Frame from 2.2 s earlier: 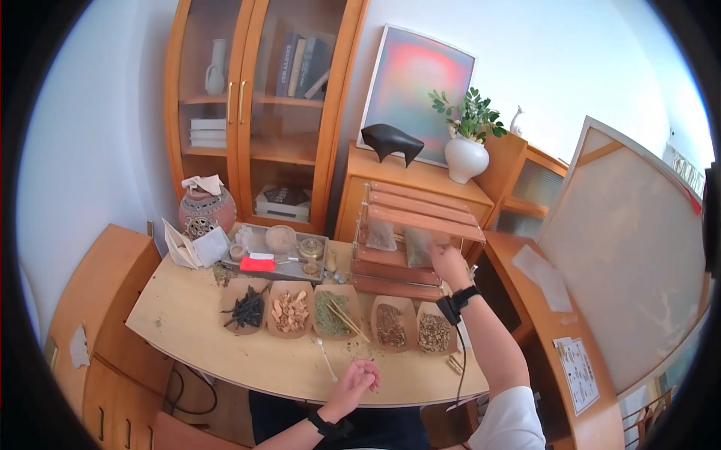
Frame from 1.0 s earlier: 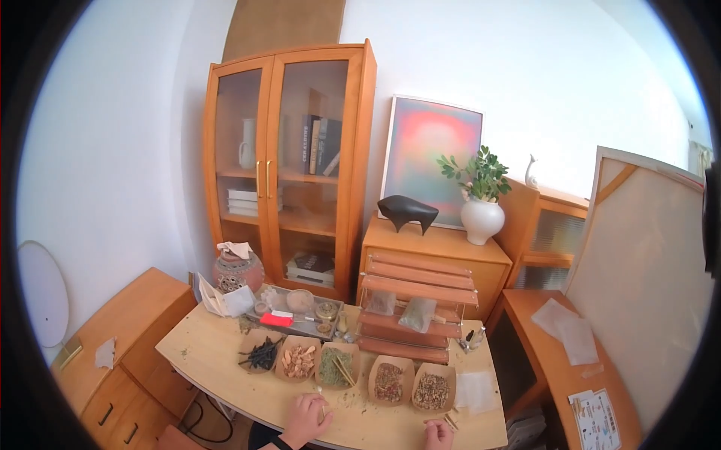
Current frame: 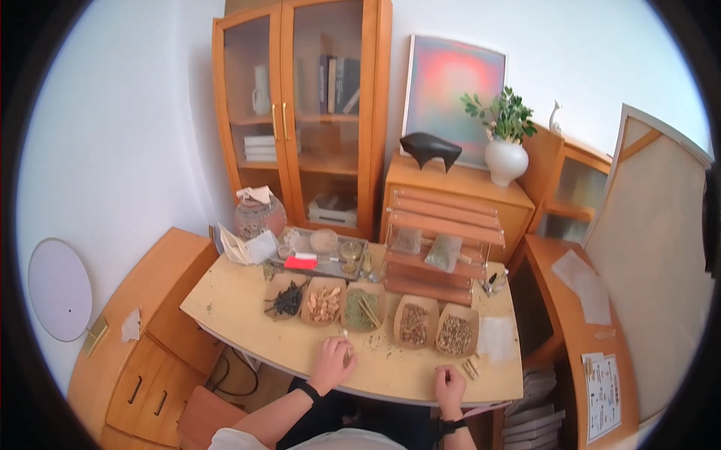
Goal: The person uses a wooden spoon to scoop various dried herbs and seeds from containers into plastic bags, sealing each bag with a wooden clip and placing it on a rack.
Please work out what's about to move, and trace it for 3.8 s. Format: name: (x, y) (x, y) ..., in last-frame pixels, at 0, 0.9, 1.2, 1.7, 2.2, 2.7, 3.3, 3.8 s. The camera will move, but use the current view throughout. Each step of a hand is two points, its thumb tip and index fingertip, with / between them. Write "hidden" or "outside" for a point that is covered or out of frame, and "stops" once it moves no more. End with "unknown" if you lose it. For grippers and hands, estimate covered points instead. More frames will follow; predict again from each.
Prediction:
empty translucent sachet bag: (497, 337) (497, 337) (497, 337) (497, 337) (497, 337) (497, 335) (412, 357) (452, 339)
left hand: (353, 356)/(349, 349) (356, 350)/(359, 339) (359, 334)/(364, 327) (366, 345)/(370, 341) (370, 343)/(371, 335) (379, 372)/(379, 364) (413, 393)/(409, 376) (401, 385)/(398, 376)
right hand: (440, 369)/(439, 373) (443, 370)/(441, 373) (441, 370)/(439, 372) (439, 370)/(438, 373) (463, 365)/(467, 359) (502, 359)/(506, 351) (422, 369)/(423, 362) (478, 347)/(480, 337)

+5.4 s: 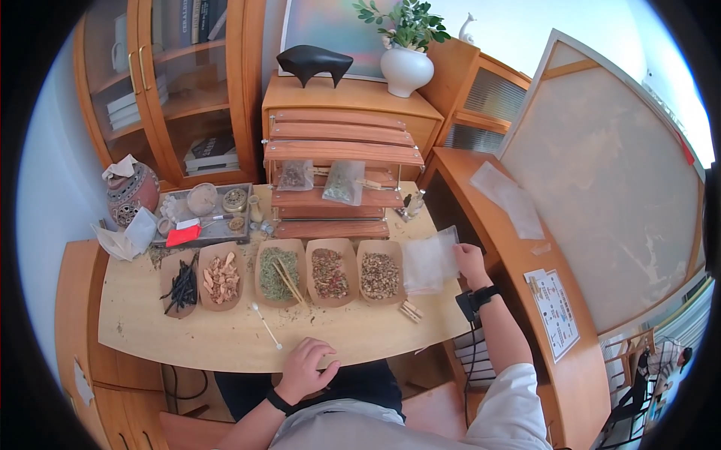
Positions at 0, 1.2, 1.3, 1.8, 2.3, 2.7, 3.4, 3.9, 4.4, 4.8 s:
empty translucent sachet bag: (431, 258) (431, 260) (421, 271) (435, 258) (429, 264) (372, 309) (346, 318) (349, 320) (346, 321) (348, 340)
right hand: (453, 247)/(452, 250) (454, 253)/(448, 257) (439, 261)/(433, 265) (452, 251)/(447, 255) (453, 255)/(448, 258) (397, 301)/(391, 306) (365, 323)/(368, 327) (366, 324)/(369, 332) (362, 330)/(368, 330) (365, 343)/(366, 336)

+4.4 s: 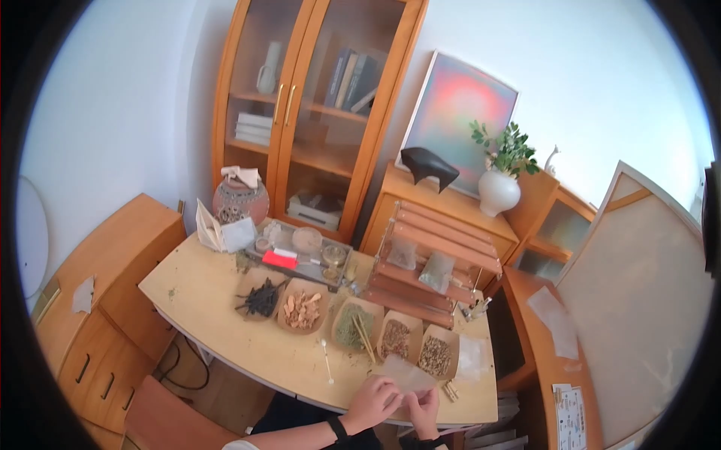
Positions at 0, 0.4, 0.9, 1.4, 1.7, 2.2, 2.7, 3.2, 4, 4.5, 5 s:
empty translucent sachet bag: (406, 376) (407, 388) (381, 388) (373, 382) (373, 396) (362, 394) (332, 381) (323, 370) (325, 377) stops
wooden tongs: (364, 336) (364, 336) (364, 336) (364, 336) (364, 336) (364, 336) (364, 336) (361, 329) (345, 343) (333, 342) (335, 343)
left hand: (400, 397)/(395, 394) (397, 410)/(392, 388) (362, 387)/(360, 370) (355, 382)/(356, 372) (365, 389)/(374, 383) (348, 377)/(361, 379) (302, 353)/(319, 360) (296, 348)/(313, 355) (296, 354)/(315, 363) stops
right hand: (411, 390)/(416, 392) (413, 398)/(416, 393) (391, 386)/(399, 380) (381, 398)/(383, 387) (377, 410)/(371, 401) (365, 410)/(361, 396) (366, 395)/(366, 380) (366, 345)/(376, 343) (366, 357)/(365, 351) (360, 354)/(359, 354) (358, 354)/(358, 351)

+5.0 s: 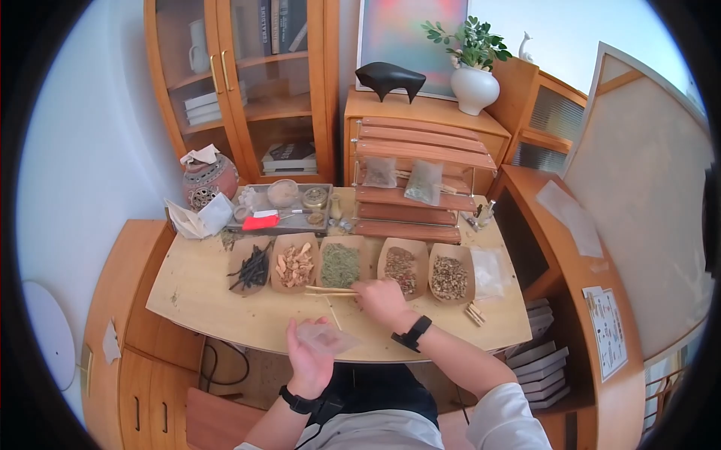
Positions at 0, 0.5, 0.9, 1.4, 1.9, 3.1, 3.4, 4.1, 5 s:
empty translucent sachet bag: (326, 339) (330, 337) (331, 336) (348, 332) (378, 288) (415, 254) (409, 260) (404, 252) (399, 249)
wooden tongs: (333, 291) (371, 293) (368, 288) (475, 259) (463, 255) (434, 220) (413, 225) (433, 213) (459, 272)
paper tray of beige chopped roots: (449, 276) (449, 276) (449, 276) (449, 276) (446, 273) (420, 249) stops
left hand: (290, 321)/(311, 325) (296, 320)/(316, 325) (295, 320)/(317, 325) (314, 315)/(335, 320) (351, 264)/(376, 267) (393, 230)/(419, 239) (389, 235)/(415, 243) (384, 234)/(404, 236) (376, 235)/(395, 236)
right hand: (360, 297)/(360, 293) (397, 304)/(398, 299) (393, 299)/(399, 296) (478, 283)/(482, 283) (470, 279)/(472, 277) (430, 245)/(439, 242) (422, 247)/(428, 242) (426, 240)/(437, 231) (470, 279)/(473, 280)

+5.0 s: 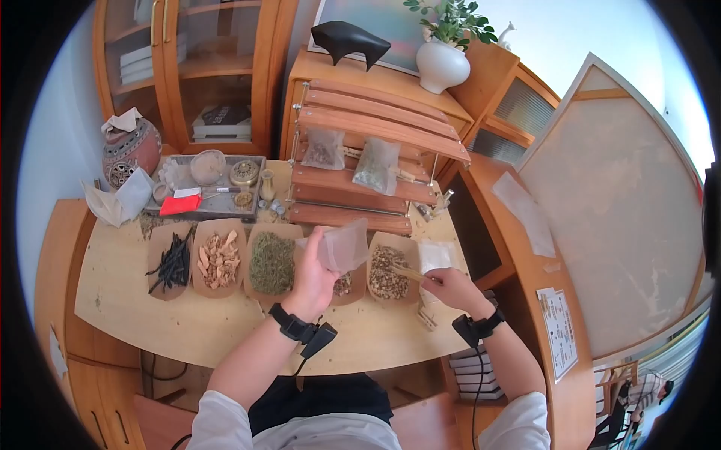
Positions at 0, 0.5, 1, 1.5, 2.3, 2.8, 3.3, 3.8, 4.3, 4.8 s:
wooden tongs: (412, 274) (406, 267) (388, 248) (421, 266) (402, 275) (408, 252) (410, 251) (407, 276) (407, 277) (402, 270)
right hand: (425, 282)/(427, 281) (422, 279)/(422, 277) (410, 265)/(409, 262) (439, 276)/(442, 277) (415, 282)/(416, 285) (425, 267)/(422, 270) (425, 267)/(425, 267) (427, 288)/(432, 290) (423, 284)/(423, 285) (415, 281)/(418, 282)

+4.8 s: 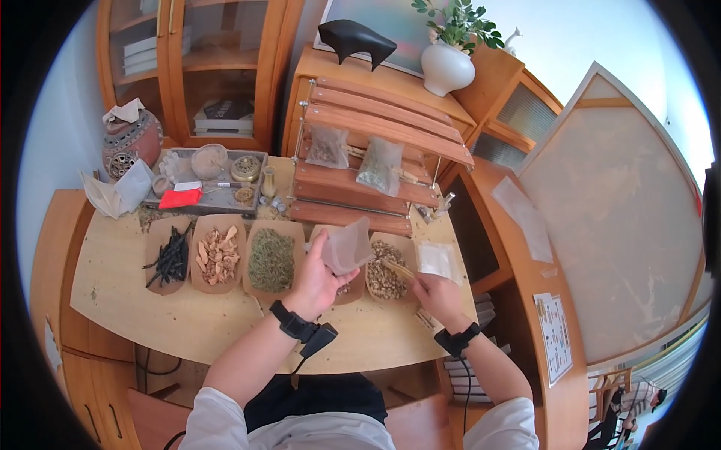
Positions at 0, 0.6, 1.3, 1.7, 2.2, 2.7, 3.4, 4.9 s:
wooden tongs: (402, 271) (409, 252) (417, 263) (397, 259) (426, 263) (397, 270) (407, 250) (409, 262)
right hand: (414, 282)/(418, 284) (426, 270)/(428, 266) (432, 280)/(433, 279) (413, 273)/(417, 275) (437, 270)/(439, 270) (416, 278)/(415, 275) (426, 265)/(427, 261) (428, 266)/(428, 267)

